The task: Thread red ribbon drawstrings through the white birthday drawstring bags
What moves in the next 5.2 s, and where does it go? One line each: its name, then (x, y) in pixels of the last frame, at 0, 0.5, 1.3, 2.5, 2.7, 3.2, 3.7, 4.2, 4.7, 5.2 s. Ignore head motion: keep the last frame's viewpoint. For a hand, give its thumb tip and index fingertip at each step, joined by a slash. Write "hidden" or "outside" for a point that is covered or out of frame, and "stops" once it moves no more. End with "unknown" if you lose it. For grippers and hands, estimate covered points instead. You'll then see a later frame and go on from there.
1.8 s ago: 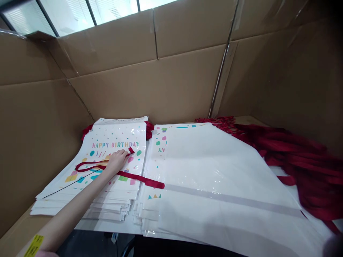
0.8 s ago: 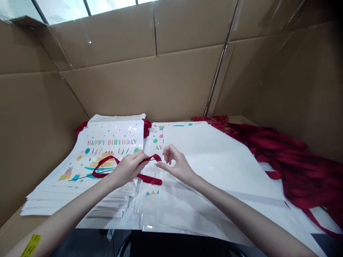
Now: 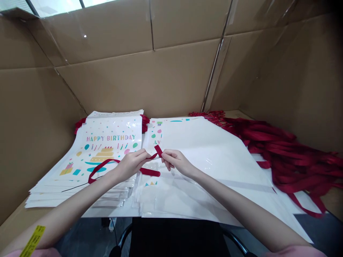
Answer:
thin metal threading wire: (107, 175) (117, 196) (125, 177) (206, 88) (239, 93) (238, 100) (229, 104) (201, 123) (193, 122) (184, 127)
red ribbon: (103, 163) (110, 176) (94, 150) (195, 145) (232, 155) (248, 165) (234, 182) (238, 181) (227, 178) (211, 159)
white birthday drawstring bag: (214, 168) (214, 168) (214, 168) (214, 168) (214, 168) (219, 183) (201, 201) (195, 194) (184, 184) (179, 170)
red ribbon: (153, 173) (153, 173) (153, 173) (153, 173) (153, 173) (148, 178) (123, 158) (123, 158) (123, 158) (120, 172)
left hand: (149, 158)/(150, 159) (112, 147)/(117, 147) (90, 146)/(94, 142) (174, 107)/(171, 99) (202, 147)/(206, 126) (202, 217)/(209, 213) (150, 197)/(157, 199) (152, 198)/(156, 203) (141, 199)/(145, 200) (154, 203)/(163, 198)
right hand: (162, 153)/(164, 163) (163, 155)/(168, 163) (179, 149)/(182, 158) (294, 130)/(296, 141) (332, 137)/(337, 151) (330, 143)/(335, 154) (324, 143)/(330, 155) (308, 142)/(309, 155) (286, 140)/(288, 152) (271, 139)/(269, 149)

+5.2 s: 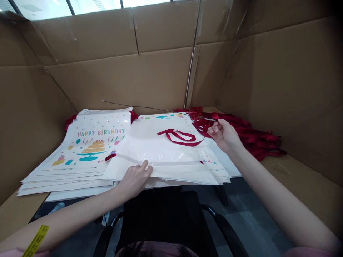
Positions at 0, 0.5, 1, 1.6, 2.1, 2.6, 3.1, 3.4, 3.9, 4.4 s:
thin metal threading wire: (155, 109) (149, 114) (146, 124) (141, 133) stops
red ribbon: (182, 138) (181, 130) (173, 129) (175, 126) stops
red ribbon: (111, 157) (117, 159) (119, 160) (122, 162) (122, 162) (122, 158) stops
left hand: (140, 176)/(147, 172) (161, 176)/(161, 170) (129, 158)/(131, 158) (120, 155)/(116, 159) (120, 156)/(120, 158) (121, 155)/(118, 158) (121, 154)/(120, 158) (120, 155)/(120, 160) (120, 155)/(119, 160) (118, 156)/(116, 160)
right hand: (217, 118)/(217, 126) (203, 121)/(203, 127) (184, 125)/(185, 130) (170, 131)/(173, 133) (195, 146)/(205, 148) (199, 156)/(209, 156) (197, 154)/(208, 155) (197, 152)/(210, 154) (200, 151)/(207, 153) (199, 150)/(206, 153)

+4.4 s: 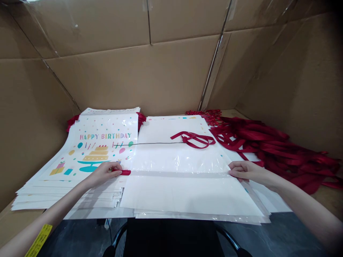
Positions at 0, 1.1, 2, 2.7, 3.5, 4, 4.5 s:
left hand: (123, 170)/(121, 174) (127, 170)/(127, 173) (126, 170)/(126, 173) (124, 170)/(124, 172) (121, 169)/(121, 171) (118, 169)/(118, 170) (113, 169)/(111, 172)

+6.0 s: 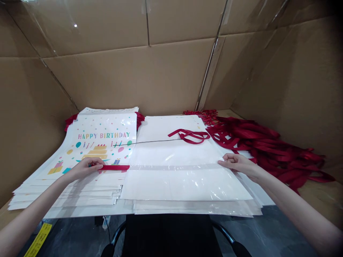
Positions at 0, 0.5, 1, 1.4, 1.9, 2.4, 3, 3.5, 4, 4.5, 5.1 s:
red ribbon: (116, 168) (114, 166) (113, 166) (120, 167) (105, 169) (240, 164) (132, 170) (121, 164) (116, 163) (111, 162) (118, 166)
left hand: (104, 165)/(103, 168) (101, 164)/(99, 167) (98, 163)/(96, 167) (124, 169)/(128, 160) (145, 178)/(150, 164) (145, 178)/(150, 165) (131, 168)/(126, 170) (110, 162)/(106, 163) unknown
right hand: (217, 162)/(226, 164) (218, 160)/(226, 163) (218, 160)/(225, 163) (221, 164)/(222, 161) (223, 164)/(226, 160) (250, 164)/(248, 159) (242, 161)/(244, 158) (214, 184)/(207, 166) (219, 171)/(218, 166) (223, 162)/(227, 167) (224, 164)/(229, 161)

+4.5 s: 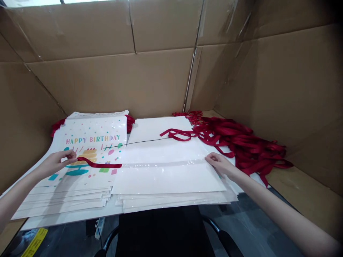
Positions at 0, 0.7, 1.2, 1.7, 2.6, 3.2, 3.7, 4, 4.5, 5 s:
red ribbon: (101, 165) (108, 168) (91, 167) (90, 168) (87, 165) (83, 165) (83, 165) (83, 165) (84, 165) (108, 167)
left hand: (78, 159)/(73, 161) (103, 167)/(105, 159) (130, 178)/(133, 162) (123, 168)/(122, 168) (116, 164)/(112, 167) (114, 165)/(111, 167) (113, 165)/(110, 168) (113, 164)/(109, 167) (112, 165)/(108, 168) (105, 166)/(103, 169)
right hand: (205, 157)/(209, 162) (206, 158)/(210, 156) (214, 156)/(220, 153) (217, 159)/(220, 152) unknown

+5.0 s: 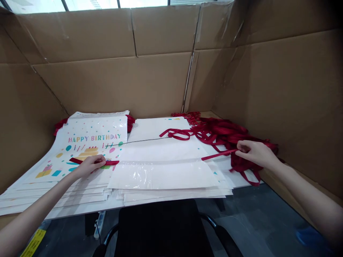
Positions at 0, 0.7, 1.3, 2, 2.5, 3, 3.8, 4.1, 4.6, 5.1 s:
white birthday drawstring bag: (161, 156) (160, 158) (163, 158) (155, 187) (171, 185) (144, 162) (161, 169) (166, 163) (168, 161) (170, 160)
red ribbon: (110, 163) (107, 165) (85, 168) (109, 165) (101, 149) (75, 138) (105, 170) (99, 164) (83, 158) (85, 152)
left hand: (107, 162)/(104, 165) (99, 163)/(92, 167) (44, 166)/(41, 172) (89, 167)/(83, 175) (58, 151)/(54, 159) (49, 165)/(45, 172) (108, 160)/(109, 161) (102, 157)/(103, 160) (53, 146)/(50, 153) (76, 137)/(77, 141)
right hand: (236, 151)/(242, 152) (178, 169)/(174, 156) (177, 162)/(174, 154) (130, 162)/(141, 166) (140, 151)/(146, 153) (95, 116)/(106, 122) (96, 155)/(101, 157) (123, 163)/(122, 156) unknown

